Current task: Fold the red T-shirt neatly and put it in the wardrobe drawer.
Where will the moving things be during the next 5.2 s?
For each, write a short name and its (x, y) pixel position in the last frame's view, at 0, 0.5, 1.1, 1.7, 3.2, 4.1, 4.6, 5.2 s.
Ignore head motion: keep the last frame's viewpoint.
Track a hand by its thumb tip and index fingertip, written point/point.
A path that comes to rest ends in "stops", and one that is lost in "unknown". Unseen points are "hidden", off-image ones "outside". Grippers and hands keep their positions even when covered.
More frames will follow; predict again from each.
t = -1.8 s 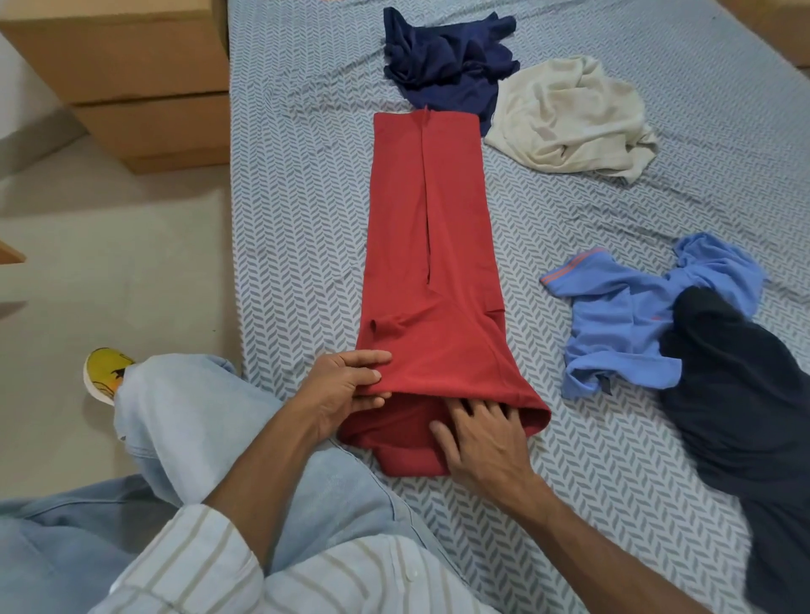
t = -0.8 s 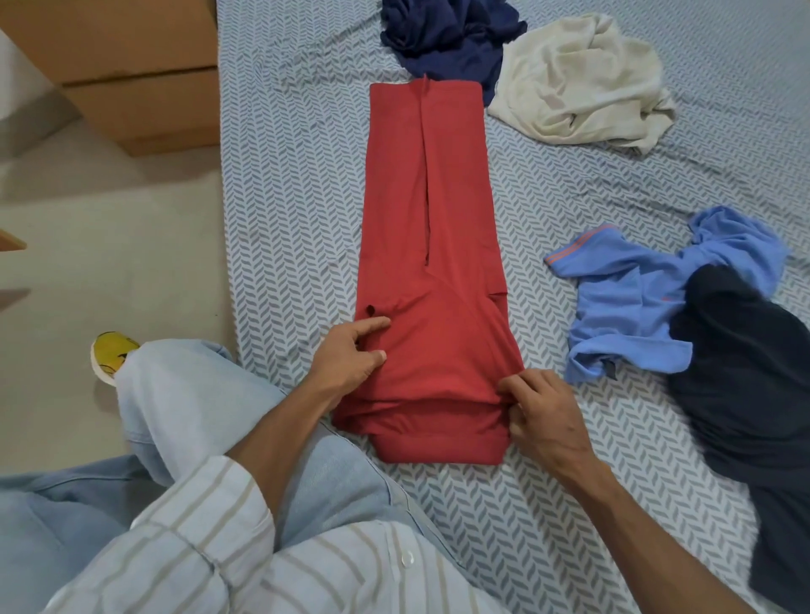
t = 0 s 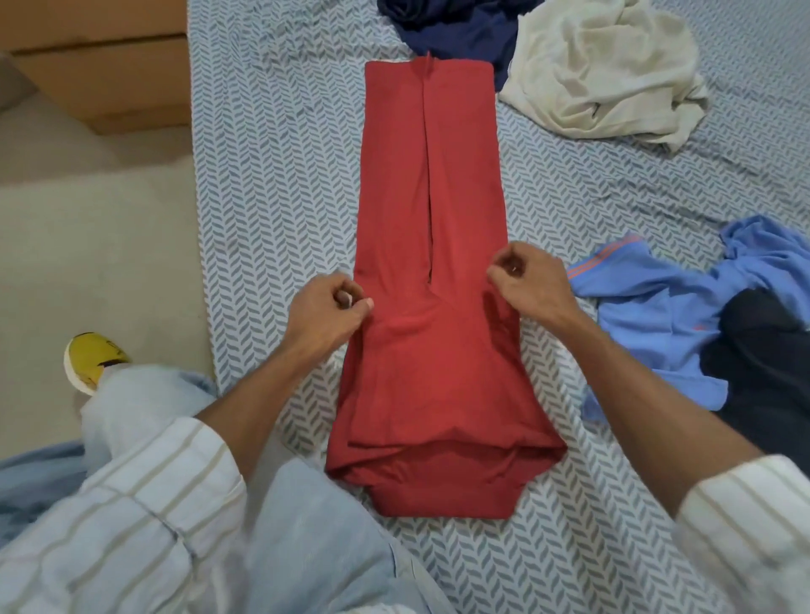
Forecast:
red polo T-shirt: (433, 297) (436, 272) (439, 232) (433, 261) (437, 276) (434, 289) (438, 383) (440, 401)
left hand: (369, 301)/(364, 303) (386, 126)/(372, 141) (377, 65)/(374, 64) (360, 193)/(363, 182) (381, 139)/(370, 143) (373, 148)/(362, 137) (335, 328)/(352, 317) (338, 465)/(352, 453)
right hand: (492, 270)/(492, 269) (478, 119)/(492, 121) (486, 73)/(491, 70) (501, 204)/(500, 183) (486, 154)/(493, 160) (490, 148)/(504, 137) (536, 340)/(533, 325) (510, 476)/(505, 461)

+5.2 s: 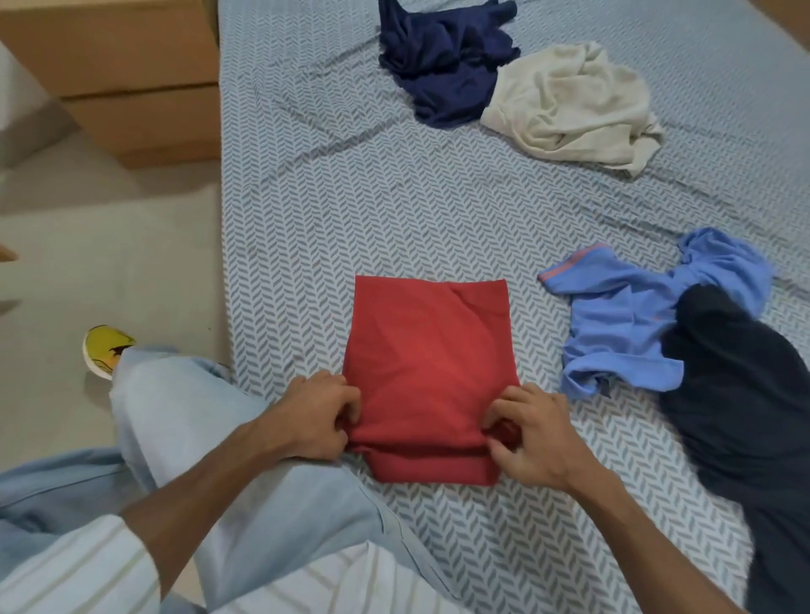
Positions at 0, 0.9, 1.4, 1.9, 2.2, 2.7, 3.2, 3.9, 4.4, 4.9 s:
red polo T-shirt: (430, 377) (432, 373) (431, 362) (406, 205) (393, 314) (394, 348) stops
left hand: (340, 432)/(353, 423) (385, 282)/(348, 287) (394, 336)/(391, 307) (337, 244)/(334, 189) (335, 373)/(353, 352) (309, 431)/(348, 419) (415, 288)/(406, 294) (342, 276)/(354, 268) (315, 288)/(284, 283) (313, 287)/(299, 290)
right hand: (493, 442)/(489, 430) (466, 297)/(499, 301) (469, 347)/(462, 325) (447, 244)/(458, 185) (438, 360)/(431, 324) (490, 439)/(450, 406) (434, 269)/(411, 267) (365, 296)/(381, 302) (460, 288)/(476, 288) (461, 274)/(463, 272)

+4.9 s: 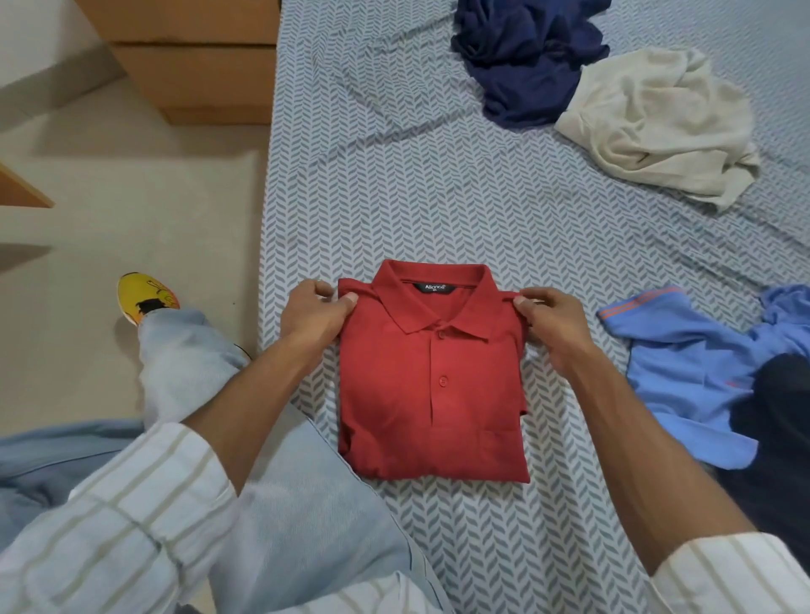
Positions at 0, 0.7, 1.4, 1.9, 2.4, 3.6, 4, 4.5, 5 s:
red polo T-shirt: (433, 375) (429, 371) (435, 376) (440, 378) (444, 362) outside outside hidden hidden
left hand: (354, 294)/(338, 293) (509, 452)/(511, 459) (380, 342)/(353, 350) (385, 339)/(377, 322) (386, 320)/(385, 308) outside outside unknown
right hand: (514, 300)/(516, 298) (504, 292)/(506, 308) (477, 345)/(489, 342) (484, 346)/(479, 333) (487, 335)/(482, 312) outside outside unknown

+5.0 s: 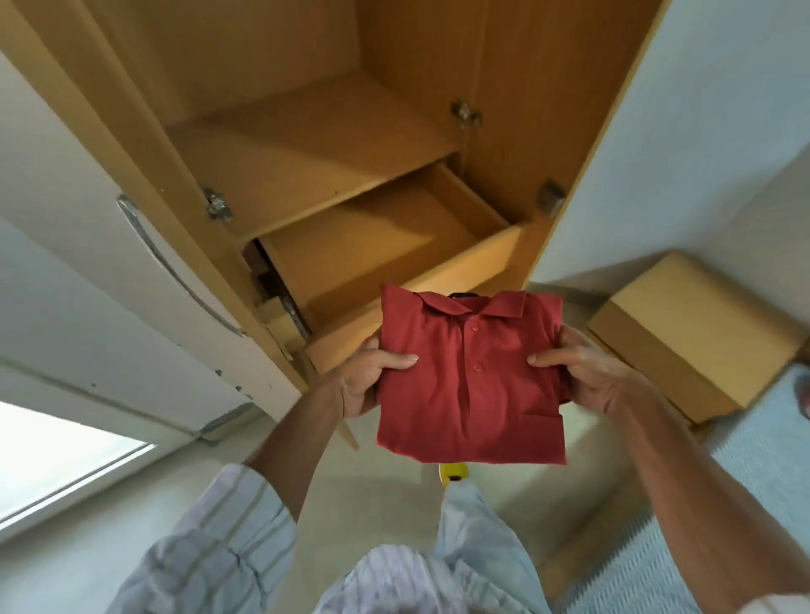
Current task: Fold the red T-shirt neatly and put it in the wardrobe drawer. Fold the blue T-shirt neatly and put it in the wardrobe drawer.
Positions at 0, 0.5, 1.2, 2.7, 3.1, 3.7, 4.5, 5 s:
red polo T-shirt: (472, 376) (400, 267) (353, 272) (348, 276) (348, 276) hidden hidden hidden
left hand: (423, 365)/(419, 336) (359, 256)/(346, 240) (334, 296)/(295, 270) (431, 303)/(436, 298) (574, 477)/(584, 473) outside outside outside
right hand: (526, 367)/(511, 329) (427, 232)/(417, 219) (381, 268)/(374, 251) (508, 310)/(501, 297) (658, 581)/(664, 563) outside outside outside

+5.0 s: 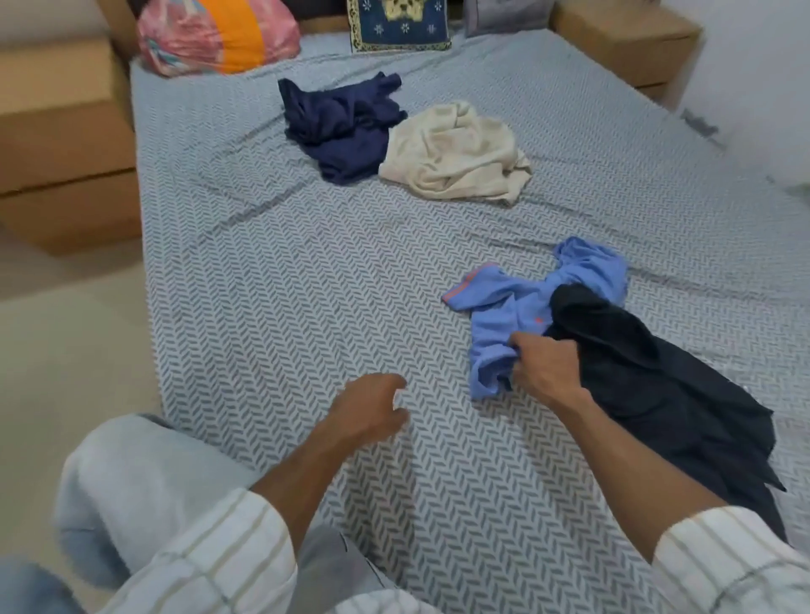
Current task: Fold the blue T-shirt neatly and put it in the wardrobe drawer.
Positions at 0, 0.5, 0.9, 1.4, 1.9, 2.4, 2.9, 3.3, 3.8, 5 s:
light blue polo T-shirt with orange trim: (521, 314) (391, 268) (243, 172) (212, 150) (165, 156) (188, 211) (270, 282) (209, 55) (220, 145) (300, 303)
left hand: (407, 408)/(401, 377) (331, 196)/(313, 217) outside (84, 102)/(55, 27) outside outside (68, 190)/(46, 224) outside (8, 226)/(61, 223) (261, 422)/(263, 408)
right hand: (522, 360)/(516, 348) (368, 70)/(369, 61) (246, 7)/(266, 27) outside outside (296, 53)/(343, 10) (349, 185)/(359, 191) outside (394, 166)/(398, 169) (407, 373)/(402, 366)

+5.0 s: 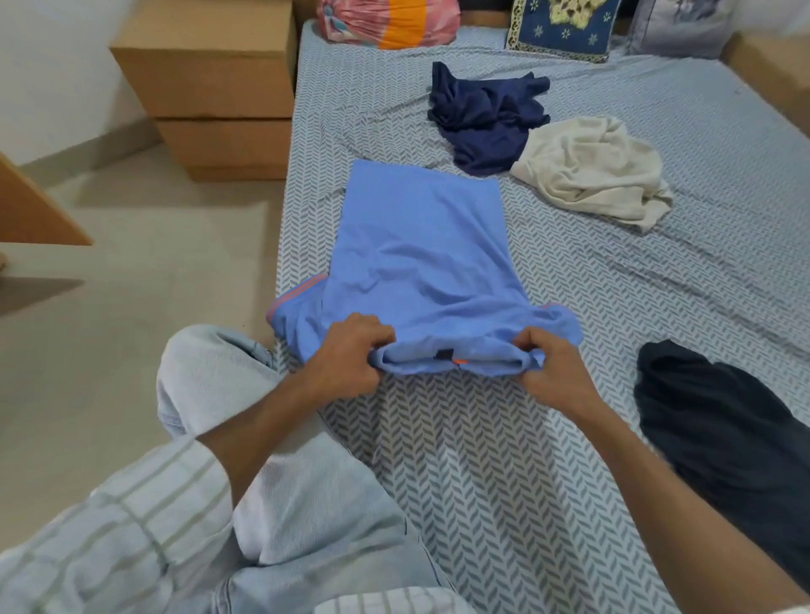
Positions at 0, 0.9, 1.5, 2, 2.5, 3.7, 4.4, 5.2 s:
light blue polo T-shirt with orange trim: (424, 272) (430, 306) (427, 301) (427, 301) (433, 298) (487, 322) (484, 311) (439, 287)
left hand: (375, 369)/(382, 357) (386, 443)/(394, 438) (501, 451)/(497, 435) (514, 449)/(500, 422) (498, 439)/(498, 438) (569, 291)/(582, 296) (581, 303)/(588, 309) (522, 342)/(520, 320)
right hand: (517, 367)/(516, 358) (490, 460)/(481, 444) (549, 351)/(562, 375) (579, 331)/(580, 350) (597, 356)/(603, 362) (611, 351)/(626, 378) (609, 355)/(629, 377) (603, 363)/(627, 372)

